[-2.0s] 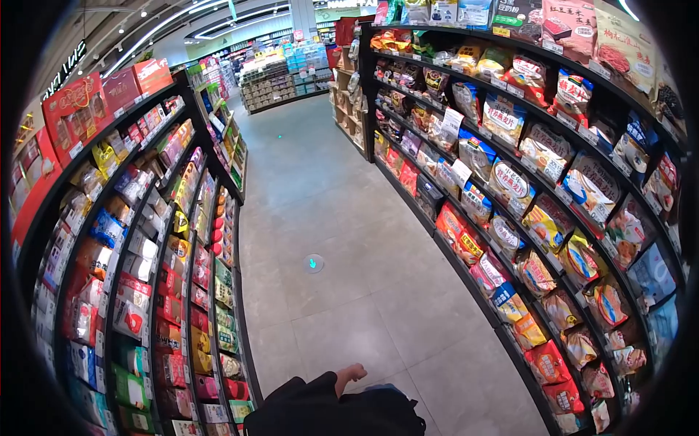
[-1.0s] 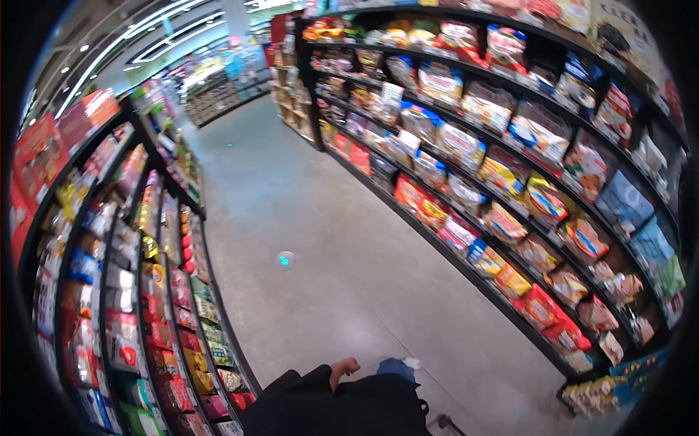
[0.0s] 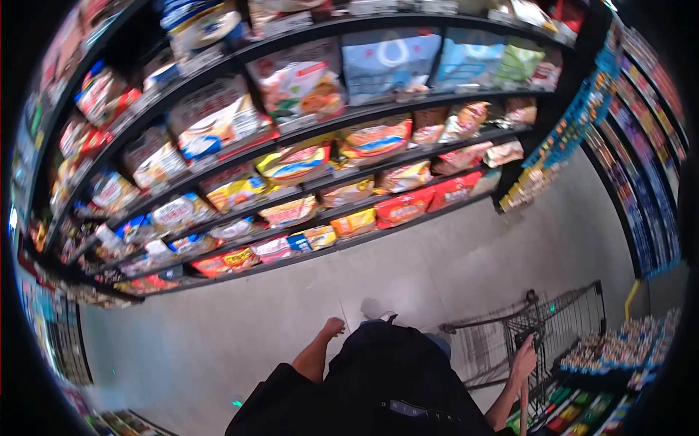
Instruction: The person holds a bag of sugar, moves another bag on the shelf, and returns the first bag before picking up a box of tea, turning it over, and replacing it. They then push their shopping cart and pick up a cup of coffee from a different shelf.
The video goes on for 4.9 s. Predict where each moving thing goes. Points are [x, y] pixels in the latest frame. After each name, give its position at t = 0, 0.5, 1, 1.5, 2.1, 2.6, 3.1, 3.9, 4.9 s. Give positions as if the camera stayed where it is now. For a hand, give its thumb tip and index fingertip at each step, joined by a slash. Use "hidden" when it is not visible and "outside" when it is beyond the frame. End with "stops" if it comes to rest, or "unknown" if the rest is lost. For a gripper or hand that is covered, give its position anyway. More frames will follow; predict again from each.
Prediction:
black wire shopping cart: [541, 332] [538, 344] [549, 331] [565, 301] [565, 286] stops
left hand: [344, 322]/[345, 324] [358, 309]/[358, 311] [403, 270]/[400, 272] [427, 246]/[424, 250] [454, 209]/[456, 212] [447, 215]/[445, 218] [448, 248]/[445, 249] [402, 329]/[400, 329] [415, 330]/[412, 330]
right hand: [531, 337]/[524, 352] [511, 359]/[503, 374] [531, 326]/[527, 341] [550, 290]/[556, 302] [550, 286]/[558, 296] [570, 269]/[569, 278] [557, 249]/[563, 238] [554, 261]/[553, 258] [556, 262]/[555, 262]

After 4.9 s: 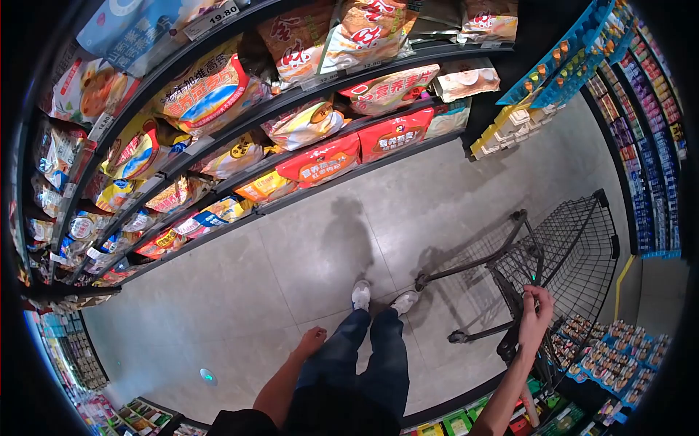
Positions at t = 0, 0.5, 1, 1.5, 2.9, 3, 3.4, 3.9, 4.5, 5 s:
black wire shopping cart: [548, 267] [548, 267] [548, 267] [548, 267] [524, 301] [520, 307] [501, 334] [492, 344] [493, 336] [527, 312]
left hand: [325, 333]/[325, 331] [322, 328]/[322, 326] [321, 330]/[321, 328] [321, 330]/[321, 328] [329, 377]/[334, 369] [329, 392]/[335, 385] [276, 362]/[278, 357] [209, 369]/[213, 368] [210, 350]/[215, 349] [259, 319]/[262, 319]
right hand: [529, 296]/[527, 292] [528, 295]/[526, 293] [528, 296]/[526, 293] [529, 297]/[527, 293] [473, 435]/[464, 434] outside outside outside outside outside

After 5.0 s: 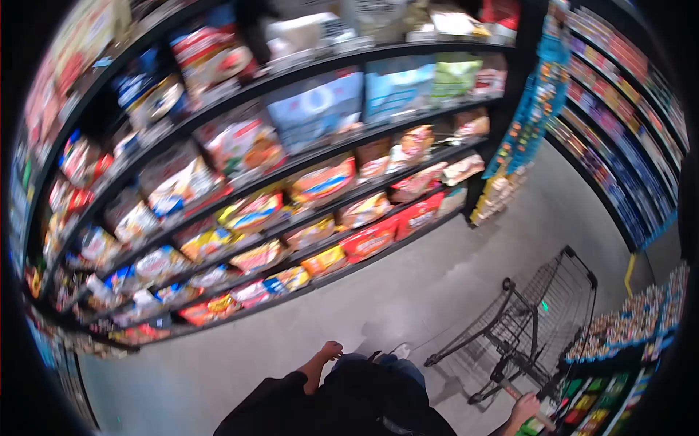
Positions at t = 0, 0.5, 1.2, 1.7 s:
black wire shopping cart: [543, 322] [565, 282] [562, 276] [576, 250]
left hand: [342, 347]/[343, 348] [383, 303]/[382, 305] [452, 237]/[450, 238] [537, 275]/[547, 269]
right hand: [530, 393]/[530, 398] [552, 354]/[550, 360] [542, 365]/[542, 368] [557, 317]/[555, 325]

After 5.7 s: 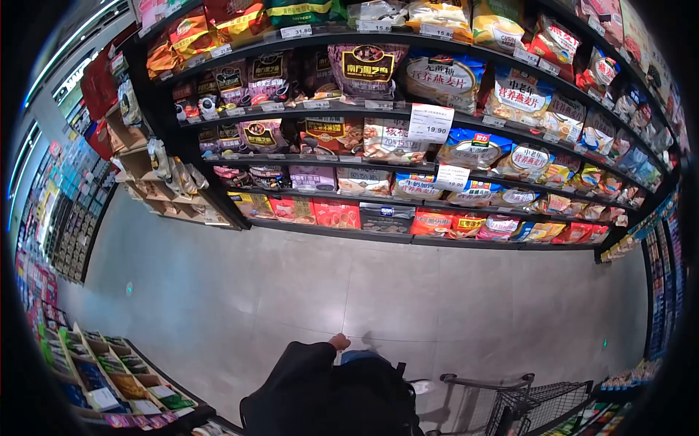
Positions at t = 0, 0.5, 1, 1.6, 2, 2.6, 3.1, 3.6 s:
black wire shopping cart: hidden [498, 429] outside outside outside outside outside outside

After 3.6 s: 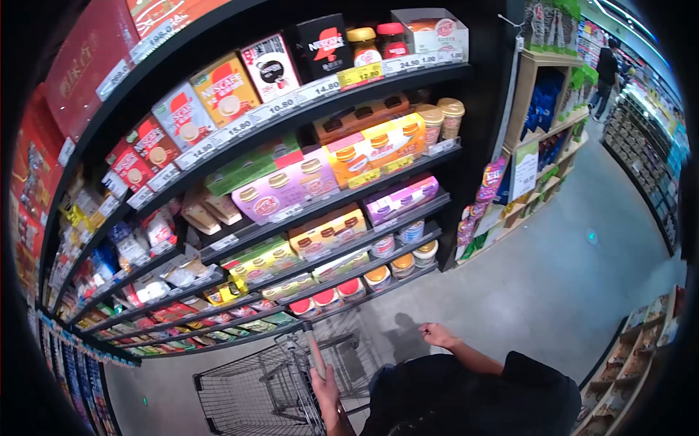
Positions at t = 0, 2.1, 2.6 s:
left hand: [329, 368]/[324, 369] [386, 278]/[372, 268] [409, 265]/[401, 258]
right hand: [424, 332]/[421, 328] [488, 138]/[487, 113] [449, 117]/[446, 108]

